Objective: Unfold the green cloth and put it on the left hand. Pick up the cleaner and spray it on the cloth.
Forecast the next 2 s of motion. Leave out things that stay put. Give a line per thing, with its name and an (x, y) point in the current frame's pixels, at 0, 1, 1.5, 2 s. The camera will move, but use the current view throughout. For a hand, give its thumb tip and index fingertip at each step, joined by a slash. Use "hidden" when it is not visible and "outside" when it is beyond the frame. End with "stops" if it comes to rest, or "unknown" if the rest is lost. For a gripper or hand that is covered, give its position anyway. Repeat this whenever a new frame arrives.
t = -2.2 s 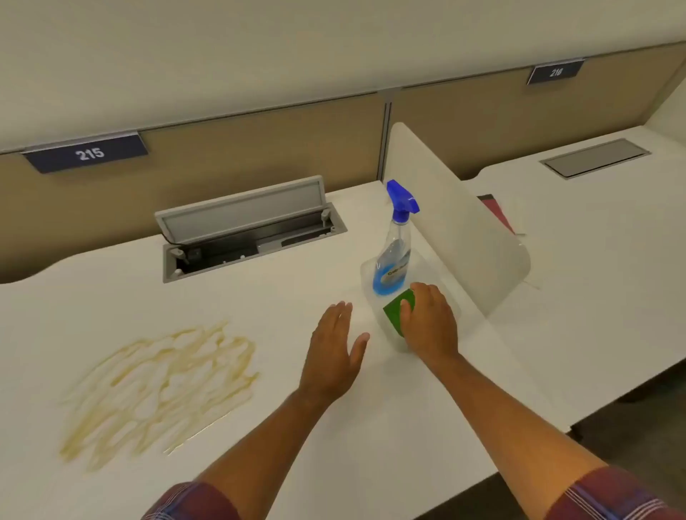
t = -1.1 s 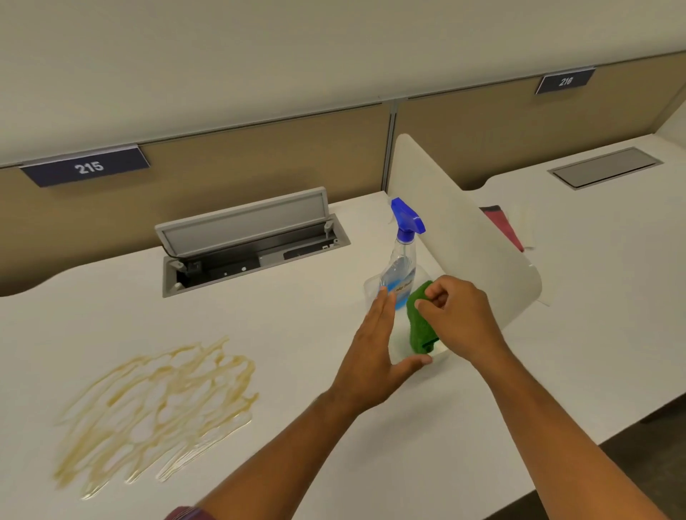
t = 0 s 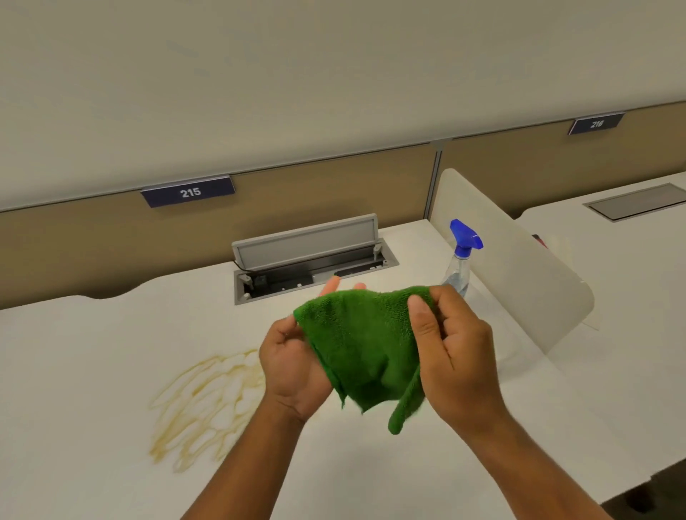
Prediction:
green cloth: (367, 345) (306, 400) (285, 380) (305, 354)
left hand: (308, 308)/(336, 285) (267, 276)/(303, 314) (288, 258)/(300, 293) (297, 246)/(310, 278)
right hand: (413, 297)/(403, 317) (373, 320)/(357, 334) (413, 325)/(413, 332) (439, 258)/(477, 231)

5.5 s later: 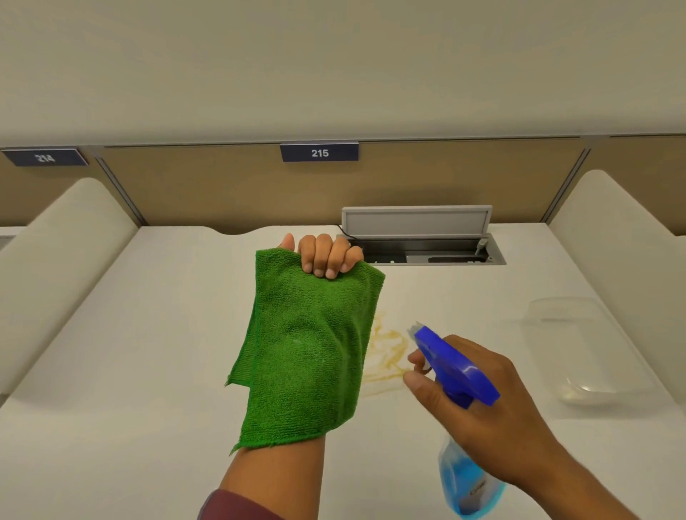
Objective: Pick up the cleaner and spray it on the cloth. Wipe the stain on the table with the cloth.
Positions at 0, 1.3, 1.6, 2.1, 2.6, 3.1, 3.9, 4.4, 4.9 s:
green cloth: (307, 348) (312, 375) (315, 374) (314, 381) (309, 393) (446, 328) (405, 419) (415, 371) (378, 399)
spray bottle of blue cleaner: (464, 429) (498, 292) stops
left hand: (300, 234)/(312, 266) (306, 263)/(318, 291) (307, 261)/(318, 290) (319, 256)/(327, 291) (265, 282)/(286, 290) (240, 368)/(225, 343) (236, 391)/(224, 355) (236, 392)/(224, 358) (224, 382)/(215, 339)
right hand: (419, 375)/(420, 365) (488, 260)/(504, 258) (508, 288)/(539, 268) (353, 309)/(326, 311) (382, 363)/(345, 359) (429, 357)/(428, 321) (357, 420)/(381, 385) (374, 362)/(397, 337) (339, 398)/(362, 365)

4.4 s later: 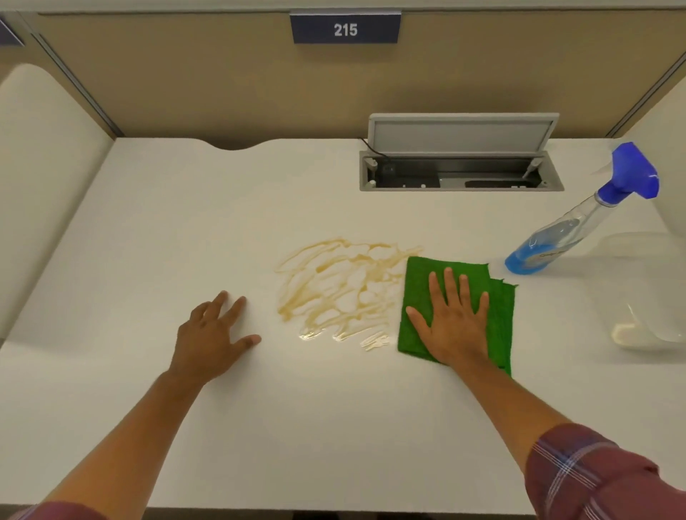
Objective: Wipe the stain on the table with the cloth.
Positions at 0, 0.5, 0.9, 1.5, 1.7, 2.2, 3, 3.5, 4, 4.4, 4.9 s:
green cloth: (457, 313) (416, 343) (440, 292) (440, 314) (440, 262) (368, 283) (317, 272) (328, 251) (333, 321) (310, 274) (332, 342)
left hand: (257, 336)/(239, 299) (243, 326)/(226, 278) (226, 327)/(221, 273) (226, 328)/(222, 275) (230, 325)/(226, 272) (232, 323)/(225, 272) (224, 288)/(217, 263) (227, 289)/(218, 261) (222, 289)/(217, 260) (217, 287)/(216, 260) (213, 289)/(216, 264)
right hand: (411, 304)/(434, 276) (371, 341)/(395, 306) (399, 279)/(430, 256) (397, 316)/(418, 281) (399, 256)/(421, 233) (332, 291)/(345, 256) (279, 288)/(293, 253) (284, 252)/(308, 224) (292, 327)/(314, 288) (257, 278)/(287, 249) (286, 347)/(309, 306)

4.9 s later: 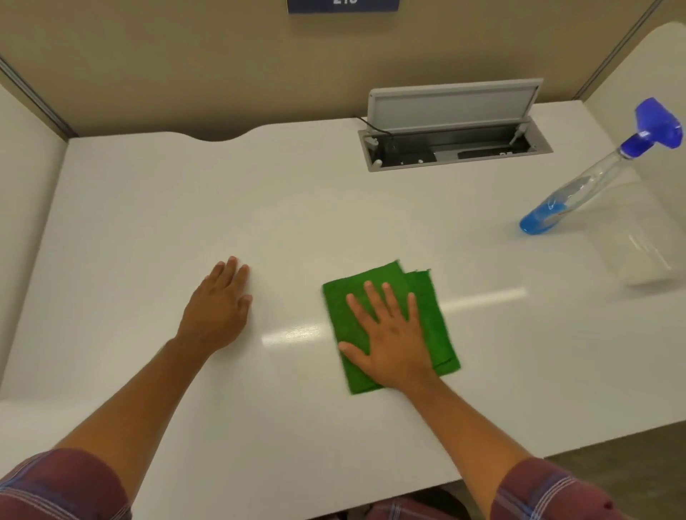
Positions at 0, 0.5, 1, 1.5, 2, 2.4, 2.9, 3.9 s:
green cloth: (389, 327) (402, 296) (480, 328) (497, 270) (446, 218) (361, 225) (286, 292) (435, 311)
left hand: (244, 296)/(239, 268) (239, 298)/(234, 268) (241, 303)/(230, 276) (250, 300)/(240, 275) (254, 293)/(250, 263) (249, 291)/(240, 258) (211, 290)/(210, 266) (289, 290)/(272, 270)
right hand: (343, 342)/(354, 296) (347, 308)/(366, 269) (433, 342)/(444, 296) (454, 273)/(462, 238) (404, 216)/(417, 192) (315, 232)/(331, 201) (235, 323)/(247, 276) (401, 313)/(410, 277)

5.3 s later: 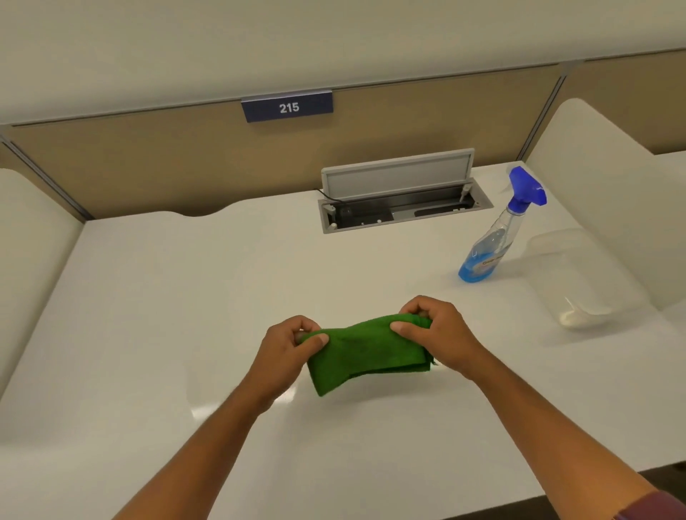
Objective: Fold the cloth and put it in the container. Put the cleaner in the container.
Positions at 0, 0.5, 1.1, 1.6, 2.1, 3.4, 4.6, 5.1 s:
green cloth: (367, 350) (343, 326) (372, 367) (488, 343) (651, 260) (634, 274) stops
spray bottle of blue cleaner: (499, 234) (499, 234) (499, 234) (499, 234) (499, 234) (499, 234) (609, 203) (588, 218)
left hand: (323, 337)/(321, 342) (323, 318)/(329, 329) (343, 350)/(353, 347) (448, 324)/(444, 330) (444, 352)/(420, 311) (447, 356)/(425, 312) (579, 235)/(557, 218) (564, 237)/(552, 236)
right hand: (391, 323)/(398, 321) (313, 357)/(321, 319) (391, 354)/(380, 345) (497, 338)/(486, 326) (636, 270)/(649, 263) (508, 242)/(528, 216) (595, 203)/(624, 188) (574, 218)/(599, 203)

